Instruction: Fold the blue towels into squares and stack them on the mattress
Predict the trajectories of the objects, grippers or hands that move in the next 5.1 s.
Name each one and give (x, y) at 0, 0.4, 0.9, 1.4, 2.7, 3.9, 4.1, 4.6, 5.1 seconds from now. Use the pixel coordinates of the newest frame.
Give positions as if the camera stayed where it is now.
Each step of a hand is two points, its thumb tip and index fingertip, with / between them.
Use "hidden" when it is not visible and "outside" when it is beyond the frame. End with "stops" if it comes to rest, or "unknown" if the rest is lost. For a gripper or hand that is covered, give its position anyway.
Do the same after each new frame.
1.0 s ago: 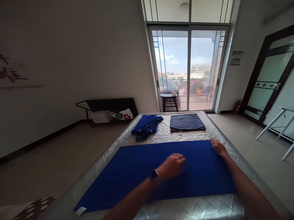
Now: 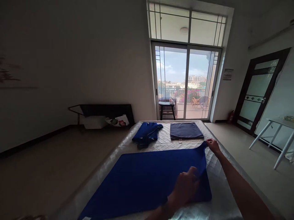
blue towel: (154, 180) (141, 181) (136, 184) (133, 185) outside (161, 188) (161, 189) (160, 187) outside
left hand: (197, 180)/(198, 173) (118, 196)/(116, 203) (83, 219)/outside (81, 217)/(91, 212) (76, 168)/(100, 156) (123, 212)/(125, 213) (121, 211)/(127, 209) (119, 205)/(122, 200) (70, 191)/(86, 172)
right hand: (205, 140)/(204, 140) (153, 136)/(151, 137) (123, 156)/(121, 155) (124, 148)/(122, 149) (218, 137)/(213, 135) (162, 177)/(164, 171) (189, 209)/(188, 208) (200, 209)/(197, 211) (247, 197)/(235, 175)

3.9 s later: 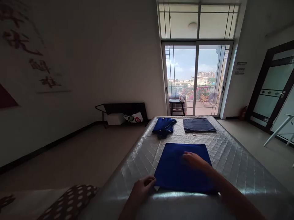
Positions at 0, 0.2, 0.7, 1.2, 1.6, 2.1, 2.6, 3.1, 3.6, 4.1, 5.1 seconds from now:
blue towel: (183, 166) (184, 166) (185, 162) (196, 193) (192, 172) (187, 145) (186, 159) (186, 163) stops
left hand: (158, 179)/(158, 182) (156, 178)/(158, 179) (156, 172)/(155, 171) (144, 148)/(143, 142) (160, 133)/(158, 133) (162, 147)/(159, 151) (159, 174)/(160, 173) (157, 180)/(160, 180) (173, 169)/(175, 169) (185, 167)/(181, 158) (168, 167)/(163, 160)
right hand: (185, 157)/(185, 153) (207, 183)/(206, 183) (218, 181)/(214, 183) (258, 158)/(249, 149) (226, 134)/(224, 135) (215, 152)/(213, 153) (219, 175)/(212, 175) (222, 183)/(215, 184) (204, 167)/(203, 161) (203, 168)/(204, 159) (200, 154)/(202, 148)

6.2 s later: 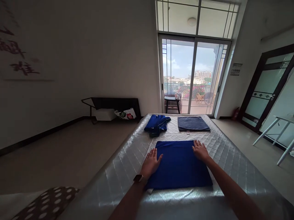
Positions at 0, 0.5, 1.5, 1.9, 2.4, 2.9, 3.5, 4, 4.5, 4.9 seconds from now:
left hand: (162, 155)/(156, 149) (181, 149)/(178, 142) (165, 145)/(161, 141) (165, 146)/(162, 140) (191, 150)/(190, 144) (164, 145)/(159, 140) (164, 146)/(159, 141) (178, 144)/(173, 139) (174, 149)/(171, 143) (164, 147)/(159, 143)

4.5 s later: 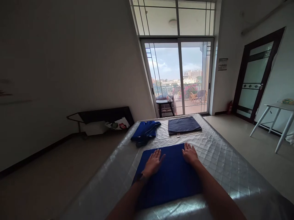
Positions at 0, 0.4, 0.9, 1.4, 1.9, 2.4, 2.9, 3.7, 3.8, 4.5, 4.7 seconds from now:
left hand: (163, 156)/(161, 150) (151, 156)/(146, 152) (152, 156)/(147, 152) (182, 157)/(179, 150) (150, 169)/(145, 161) (148, 171)/(142, 163) (180, 170)/(176, 159) (148, 186)/(142, 175) (148, 186)/(142, 175) (188, 175)/(182, 164) (183, 175)/(177, 165)
right hand: (182, 149)/(185, 143) (183, 149)/(185, 142) (184, 155)/(186, 149) (184, 156)/(186, 149) (183, 155)/(186, 148) (186, 169)/(188, 159) (187, 172)/(189, 161) (187, 172)/(189, 161) (187, 174)/(190, 163) (188, 178)/(189, 166) (187, 178)/(190, 165)

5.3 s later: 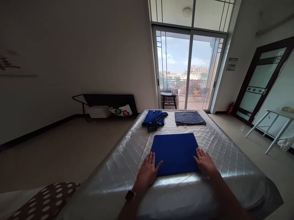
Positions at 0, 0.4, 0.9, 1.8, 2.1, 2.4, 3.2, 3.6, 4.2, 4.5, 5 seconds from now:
left hand: (162, 161)/(154, 153) (161, 162)/(153, 153) (193, 145)/(189, 140) (161, 145)/(155, 140) (161, 146)/(154, 141) (166, 140)/(157, 137) (162, 139)/(156, 135) (163, 138)/(157, 135) (181, 145)/(181, 140) (167, 146)/(163, 141) (162, 147)/(156, 142)
right hand: (193, 155)/(195, 148) (190, 143)/(192, 138) (191, 145)/(191, 139) (188, 137)/(190, 132) (188, 137)/(190, 133) (188, 137)/(190, 133) (188, 137)/(190, 133) (189, 141)/(191, 136) (190, 141)/(191, 136) (189, 141)/(191, 136) (192, 150)/(193, 144)

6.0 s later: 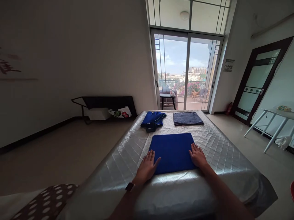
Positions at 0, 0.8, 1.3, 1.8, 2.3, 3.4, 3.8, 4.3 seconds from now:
left hand: (161, 158)/(154, 151) (177, 156)/(171, 149) (164, 159)/(158, 152) (172, 159)/(166, 151) (165, 160)/(160, 153) (183, 150)/(178, 144) (158, 151)/(150, 146) (160, 150)/(152, 146)
right hand: (189, 150)/(191, 143) (191, 158)/(192, 150) (191, 158)/(192, 150) (191, 158)/(192, 150) (191, 158)/(192, 150) (190, 152)/(191, 145) (189, 151)/(191, 144) (187, 140)/(189, 135)

